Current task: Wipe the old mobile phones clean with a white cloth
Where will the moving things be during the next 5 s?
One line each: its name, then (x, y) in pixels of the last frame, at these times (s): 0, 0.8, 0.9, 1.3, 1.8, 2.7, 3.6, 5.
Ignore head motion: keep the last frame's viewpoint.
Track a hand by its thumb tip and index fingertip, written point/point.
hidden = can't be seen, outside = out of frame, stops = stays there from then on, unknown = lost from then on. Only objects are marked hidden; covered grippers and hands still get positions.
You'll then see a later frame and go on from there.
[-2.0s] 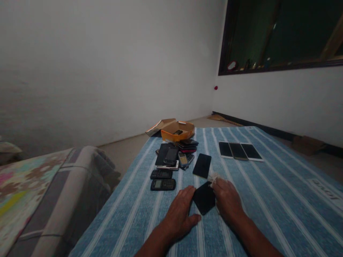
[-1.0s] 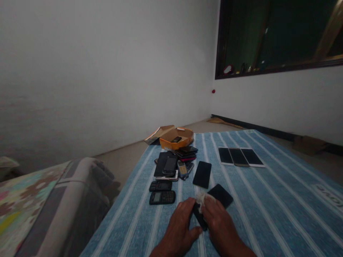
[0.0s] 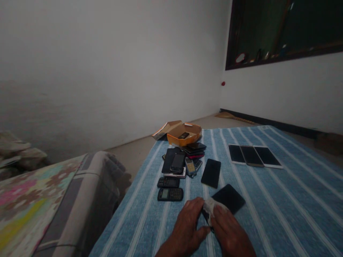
white cloth: (211, 207) (232, 197) (223, 203) (208, 213) (206, 211) (206, 204) (227, 187) (226, 197)
left hand: (206, 230)/(204, 202) (206, 230)/(204, 202) (206, 230)/(204, 202) (205, 228)/(204, 202) (200, 226)/(202, 201) (203, 224)/(202, 201) (202, 227)/(201, 200) (205, 229)/(205, 199)
right hand: (222, 228)/(210, 218) (241, 220)/(227, 205) (233, 227)/(220, 214) (218, 235)/(209, 227) (214, 231)/(204, 223) (206, 223)/(196, 211) (235, 198)/(224, 191) (237, 218)/(222, 204)

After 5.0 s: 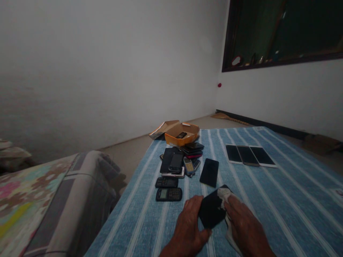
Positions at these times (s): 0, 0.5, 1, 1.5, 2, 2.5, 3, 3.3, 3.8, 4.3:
white cloth: (225, 196) (208, 213) (232, 202) (221, 206) (228, 202) (207, 214) (206, 213) (202, 216) stops
left hand: (205, 229)/(205, 199) (206, 232)/(203, 200) (208, 235)/(206, 203) (207, 234)/(206, 202) (211, 236)/(206, 202) (203, 235)/(204, 200) (200, 239)/(204, 201) (201, 236)/(203, 200) (202, 237)/(203, 200) (202, 239)/(204, 200)
right hand: (236, 217)/(221, 203) (217, 234)/(206, 225) (243, 224)/(231, 209) (229, 230)/(220, 217) (230, 226)/(223, 211) (212, 241)/(204, 227) (217, 230)/(206, 223) (209, 232)/(201, 229) (207, 233)/(201, 236) (210, 230)/(205, 235)

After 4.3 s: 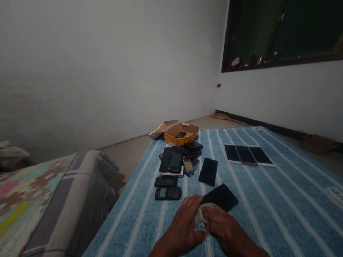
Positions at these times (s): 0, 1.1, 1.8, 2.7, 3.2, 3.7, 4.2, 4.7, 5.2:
white cloth: (202, 215) (222, 199) (203, 208) (226, 190) (216, 181) (217, 181) (205, 187) (203, 189) (200, 189)
left hand: (201, 237)/(203, 199) (203, 237)/(205, 201) (208, 229)/(208, 205) (207, 234)/(205, 202) (208, 233)/(205, 201) (208, 234)/(205, 201) (204, 232)/(200, 196) stops
right hand: (208, 228)/(203, 233) (230, 207)/(219, 200) (211, 228)/(198, 219) (236, 205)/(225, 196) (226, 195)/(214, 187) (226, 194)/(215, 187) (207, 202)/(200, 201) (209, 202)/(201, 199) (206, 206)/(197, 201)

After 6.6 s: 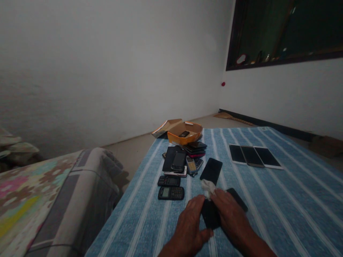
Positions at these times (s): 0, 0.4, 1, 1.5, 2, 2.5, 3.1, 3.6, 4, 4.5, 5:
white cloth: (208, 188) (215, 189) (220, 185) (209, 192) (223, 183) (215, 186) (205, 197) (205, 195) (205, 194) (206, 199) (205, 205)
left hand: (209, 233)/(204, 198) (209, 233)/(206, 200) (209, 232)/(207, 201) (209, 233)/(206, 201) (211, 233)/(207, 201) (210, 233)/(206, 201) (211, 230)/(206, 199) (208, 228)/(202, 195) (208, 228)/(201, 195) (208, 228)/(202, 196) (203, 227)/(202, 198)
right hand: (220, 206)/(208, 196) (228, 212)/(215, 198) (230, 206)/(219, 195) (224, 211)/(210, 200) (233, 203)/(223, 192) (227, 205)/(217, 196) (215, 223)/(200, 206) (209, 224)/(194, 209) (206, 222)/(193, 207) (204, 225)/(192, 211) (207, 229)/(196, 222)

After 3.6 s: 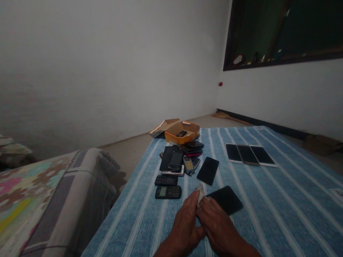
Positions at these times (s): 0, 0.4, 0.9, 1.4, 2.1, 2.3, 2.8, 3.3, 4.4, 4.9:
white cloth: (202, 194) (202, 193) (203, 198) (201, 204) (202, 212) (203, 212) (201, 214) (201, 212) (207, 202) (215, 222)
left hand: (205, 226)/(199, 193) (205, 226)/(198, 194) (205, 227)/(199, 195) (200, 225)/(199, 196) (205, 227)/(200, 198) (203, 227)/(201, 198) (202, 228)/(202, 199) (201, 227)/(202, 200) (207, 232)/(209, 204) (213, 229)/(216, 231)
right hand: (205, 222)/(191, 208) (203, 220)/(190, 206) (201, 224)/(189, 210) (204, 227)/(193, 221) (211, 229)/(199, 229) (210, 229)/(199, 228) (211, 231)/(199, 230) (209, 229)/(196, 223) (215, 209)/(207, 205) (218, 213)/(208, 208)

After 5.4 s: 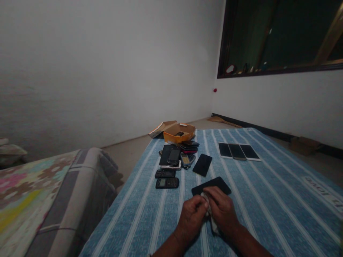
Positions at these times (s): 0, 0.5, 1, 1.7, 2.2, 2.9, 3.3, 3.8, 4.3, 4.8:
white cloth: (208, 206) (208, 207) (202, 212) (201, 205) (208, 204) (206, 202) (201, 202) (201, 200) (203, 194) (204, 195)
left hand: (208, 203)/(206, 212) (209, 210)/(208, 197) (200, 204)/(197, 207) (200, 199)/(196, 203) (208, 202)/(201, 200) (205, 203)/(204, 198) (196, 197)/(192, 201) (196, 204)/(196, 210) (205, 207)/(210, 213) (198, 203)/(201, 192)
right hand: (210, 195)/(202, 193) (210, 194)/(204, 188) (204, 199)/(197, 195) (205, 202)/(197, 196) (208, 201)/(203, 199) (205, 198)/(201, 190) (207, 194)/(196, 192) (200, 201)/(198, 194) (202, 197)/(198, 195) (213, 203)/(201, 195)

